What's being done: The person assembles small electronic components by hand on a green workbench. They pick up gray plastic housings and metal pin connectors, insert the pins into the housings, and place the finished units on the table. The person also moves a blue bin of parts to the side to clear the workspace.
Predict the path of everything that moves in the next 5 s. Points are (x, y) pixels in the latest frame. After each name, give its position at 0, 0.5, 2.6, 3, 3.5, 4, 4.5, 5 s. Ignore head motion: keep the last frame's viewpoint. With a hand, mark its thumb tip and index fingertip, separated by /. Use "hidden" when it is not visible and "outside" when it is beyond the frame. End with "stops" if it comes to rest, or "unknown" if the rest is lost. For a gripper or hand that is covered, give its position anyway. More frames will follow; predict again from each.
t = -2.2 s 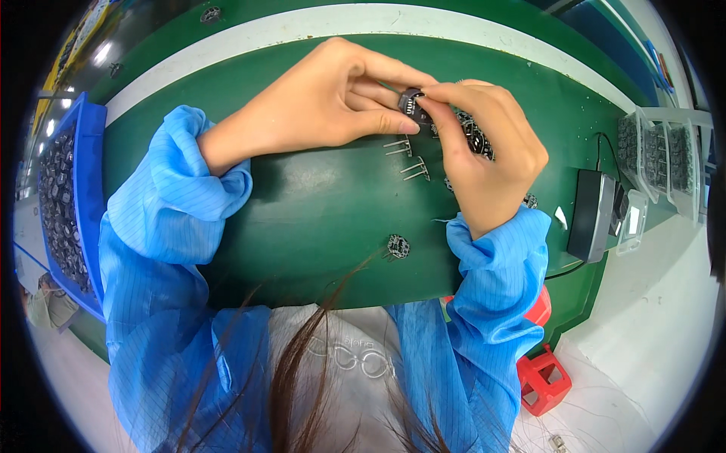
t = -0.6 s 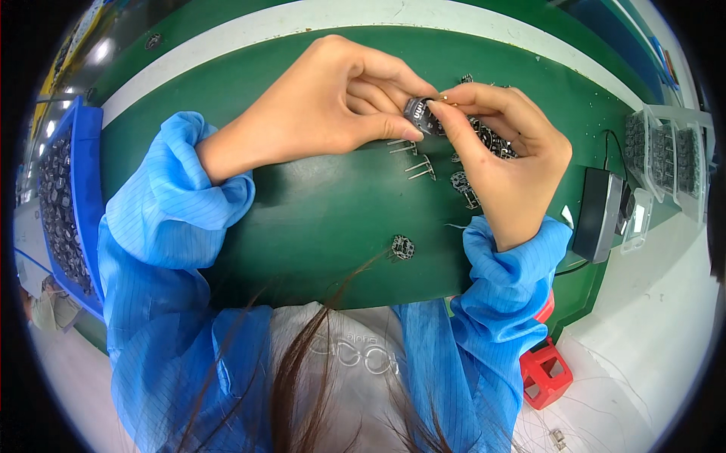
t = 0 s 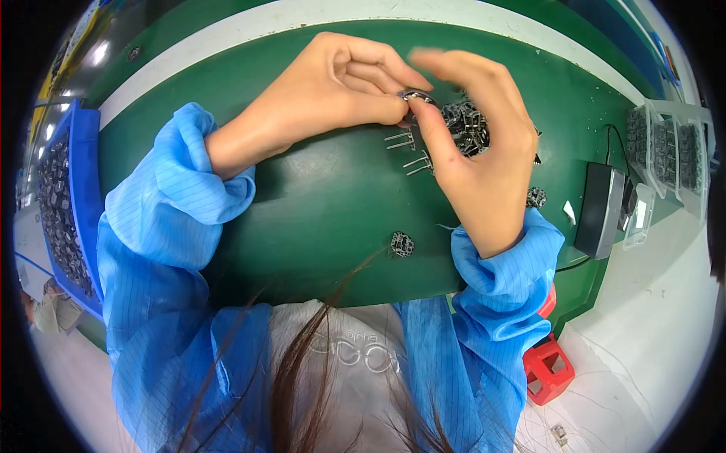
gray plastic housing: (415, 100) (412, 84) outside stops
right hand: (432, 95)/(438, 59) (422, 98)/(417, 71) (354, 184)/(344, 107) (229, 250)/(135, 202) (73, 228)/(45, 199) (57, 181)/(54, 158) (67, 153)/(78, 131) (75, 148)/(97, 134)

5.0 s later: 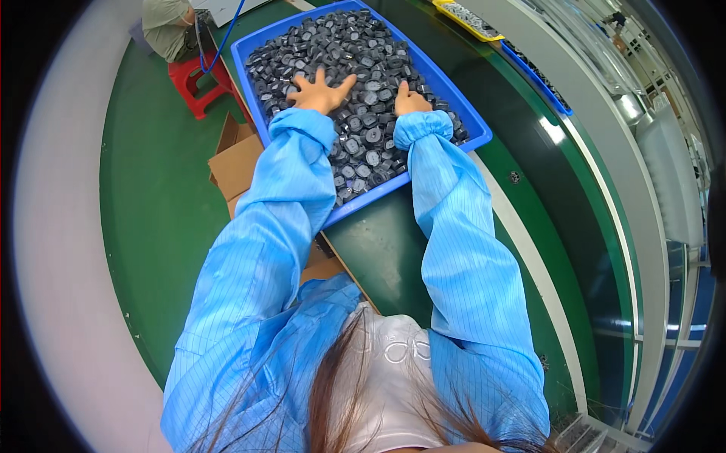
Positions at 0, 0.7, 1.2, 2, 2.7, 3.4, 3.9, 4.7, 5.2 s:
handful of gray plastic housings: hidden (365, 95) (378, 93) (504, 241) (505, 300) (494, 300) (489, 315) stops
pile of metal pin connectors: (536, 378) (536, 378) (536, 378) (536, 378) (536, 378) (536, 378) (520, 377) (528, 368) (528, 368)
metal pin connector board: hidden hidden hidden hidden hidden hidden hidden (519, 404) (525, 383)
left hand: (354, 80)/(319, 71) (365, 84)/(349, 77) (374, 79)/(355, 72) (515, 238)/(516, 219) (529, 285)/(529, 276) (550, 288)/(558, 281) (548, 316)/(553, 312) (540, 347)/(548, 349) (536, 323)/(539, 322)
right hand: (400, 79)/(403, 96) (380, 78)/(379, 81) (395, 80)/(387, 76) (524, 256)/(534, 246) (542, 316)/(539, 305) (547, 293)/(543, 283) (545, 380)/(549, 381) (550, 412)/(556, 410) (519, 379)/(527, 382)

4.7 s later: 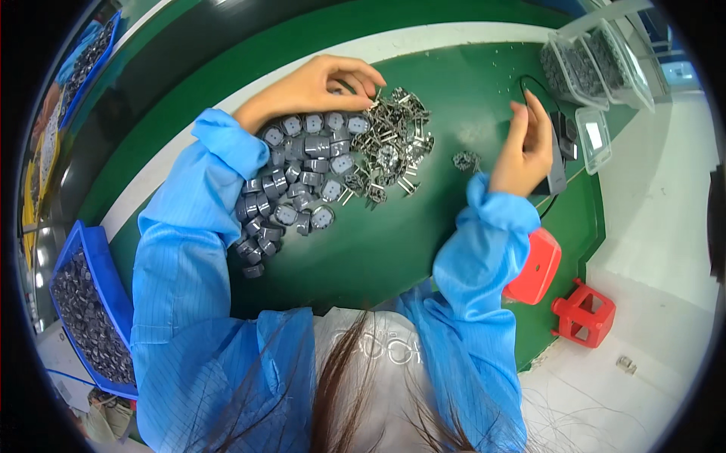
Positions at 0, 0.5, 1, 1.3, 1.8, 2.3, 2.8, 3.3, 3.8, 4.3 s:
gray plastic housing: hidden hidden (309, 97) (309, 118) (323, 148) (326, 151) (316, 141) (326, 108) hidden hidden
metal pin connector board: (465, 162) (428, 142) (436, 119) (327, 109) (327, 140) (326, 151) (313, 142) (318, 115) hidden hidden
left hand: (359, 108)/(376, 86) (308, 116)/(310, 106) (319, 90)/(335, 90) (318, 142)/(345, 110) (319, 167)/(336, 128) (319, 171)/(331, 141) (312, 165)/(333, 138) (305, 99)/(318, 81) (311, 95)/(314, 79) (308, 136)/(308, 121)
right hand: (513, 109)/(516, 94) (421, 145)/(434, 129) (439, 131)/(454, 107) (356, 131)/(346, 91) (353, 140)/(348, 123) (358, 144)/(350, 131) (343, 144)/(337, 122) (348, 132)/(344, 104) (376, 164)/(374, 151) (379, 159)/(379, 149)

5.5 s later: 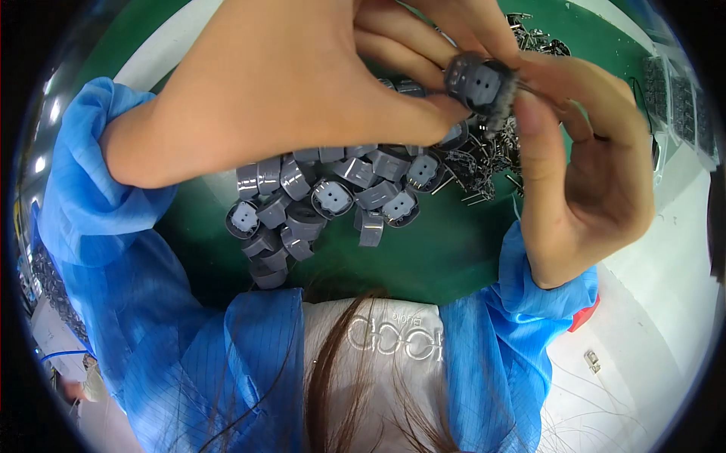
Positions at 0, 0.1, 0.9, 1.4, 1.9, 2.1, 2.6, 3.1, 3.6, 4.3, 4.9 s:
gray plastic housing: (476, 83) (474, 84) (474, 79) (486, 60) hidden hidden hidden hidden hidden (120, 51) hidden
metal pin connector board: (504, 100) (503, 100) (483, 92) (495, 76) hidden hidden hidden hidden hidden hidden hidden
gray plastic housing: (357, 30) (357, 30) (357, 30) (357, 30) (357, 30) (344, 30) (381, 24) (461, 101) (451, 112) (447, 82) hidden
metal pin connector board: hidden hidden hidden hidden (500, 109) (513, 118) (509, 85) (480, 104) (466, 113) (460, 94) hidden
gray plastic housing: (469, 15) (469, 15) (469, 15) (469, 15) (469, 15) (469, 15) (469, 15) hidden hidden hidden outside
left hand: (438, 109)/(491, 59) (434, 116)/(490, 66) (422, 119)/(462, 75) (436, 45)/(460, 20) outside (347, 42)/(358, 3) (374, 54)/(381, 11) (445, 114)/(501, 54) (410, 129)/(465, 76) (421, 64)/(451, 35) outside
right hand: (513, 90)/(534, 57) (534, 96)/(548, 68) (505, 100)/(546, 37) (533, 81)/(545, 20) (503, 124)/(508, 89) (530, 122)/(533, 86) (531, 99)/(512, 68) (517, 99)/(536, 69) (495, 103)/(513, 76) (476, 109)/(478, 33) (476, 36)/outside

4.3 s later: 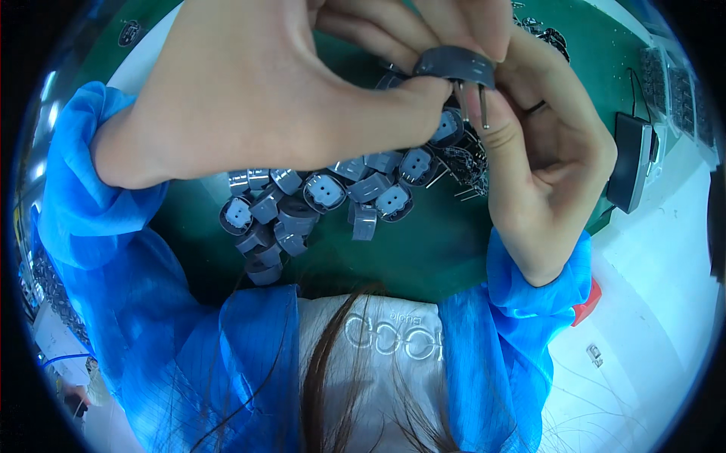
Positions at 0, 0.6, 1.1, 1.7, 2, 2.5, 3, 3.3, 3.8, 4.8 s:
gray plastic housing: (454, 66) hidden hidden outside outside outside outside outside outside hidden
gray plastic housing: hidden outside outside outside (463, 5) (486, 43) (487, 49) (484, 32) (501, 7) outside
metal pin connector board: hidden hidden hidden (529, 50) (527, 30) (498, 53) (494, 56) (486, 44) (497, 25) hidden
left hand: (427, 52)/(456, 26) outside outside (462, 37)/(490, 0) (460, 56)/(509, 1) (444, 67)/(490, 19) (435, 71)/(467, 26) (432, 58)/(464, 22) (459, 6)/outside (409, 42)/(451, 30)
right hand: (481, 98)/(482, 25) (480, 30)/outside (509, 27)/(516, 15) (531, 61)/(520, 19) (535, 53)/(538, 26) (523, 59)/(532, 37) (515, 44)/(531, 30) (508, 41)/(525, 6) (515, 29)/outside (496, 49)/(504, 30)

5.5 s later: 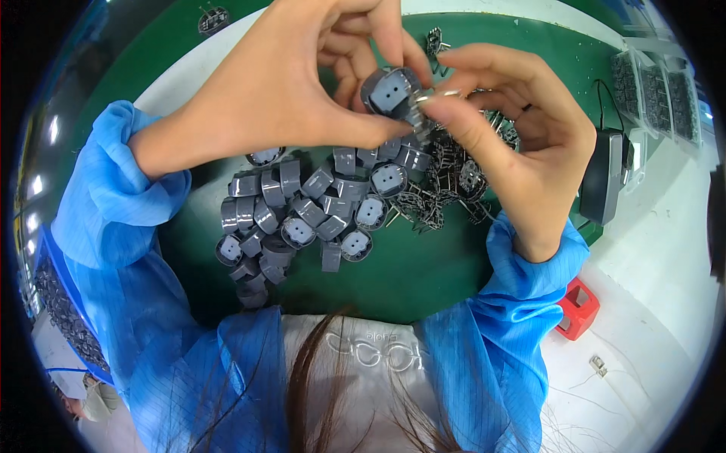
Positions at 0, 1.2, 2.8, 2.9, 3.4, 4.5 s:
gray plastic housing: (391, 92) (404, 94) (414, 37) hidden hidden (211, 14)
metal pin connector board: (419, 114) (424, 93) (425, 42) hidden hidden hidden
gray plastic housing: (423, 83) (423, 83) (423, 83) (423, 83) (424, 117) (368, 50)
metal pin connector board: (434, 48) (434, 48) (434, 48) (434, 48) (416, 80) (434, 70)
left hand: (383, 127)/(388, 71) (386, 115)/(413, 65) (390, 40)/(403, 4) outside (372, 123)/(417, 115) (376, 89)/(389, 66)
right hand: (439, 102)/(447, 64) (449, 96)/(452, 60) (454, 71)/(467, 19) (468, 51)/(475, 12) (432, 81)/(441, 71) (448, 65)/(432, 38)

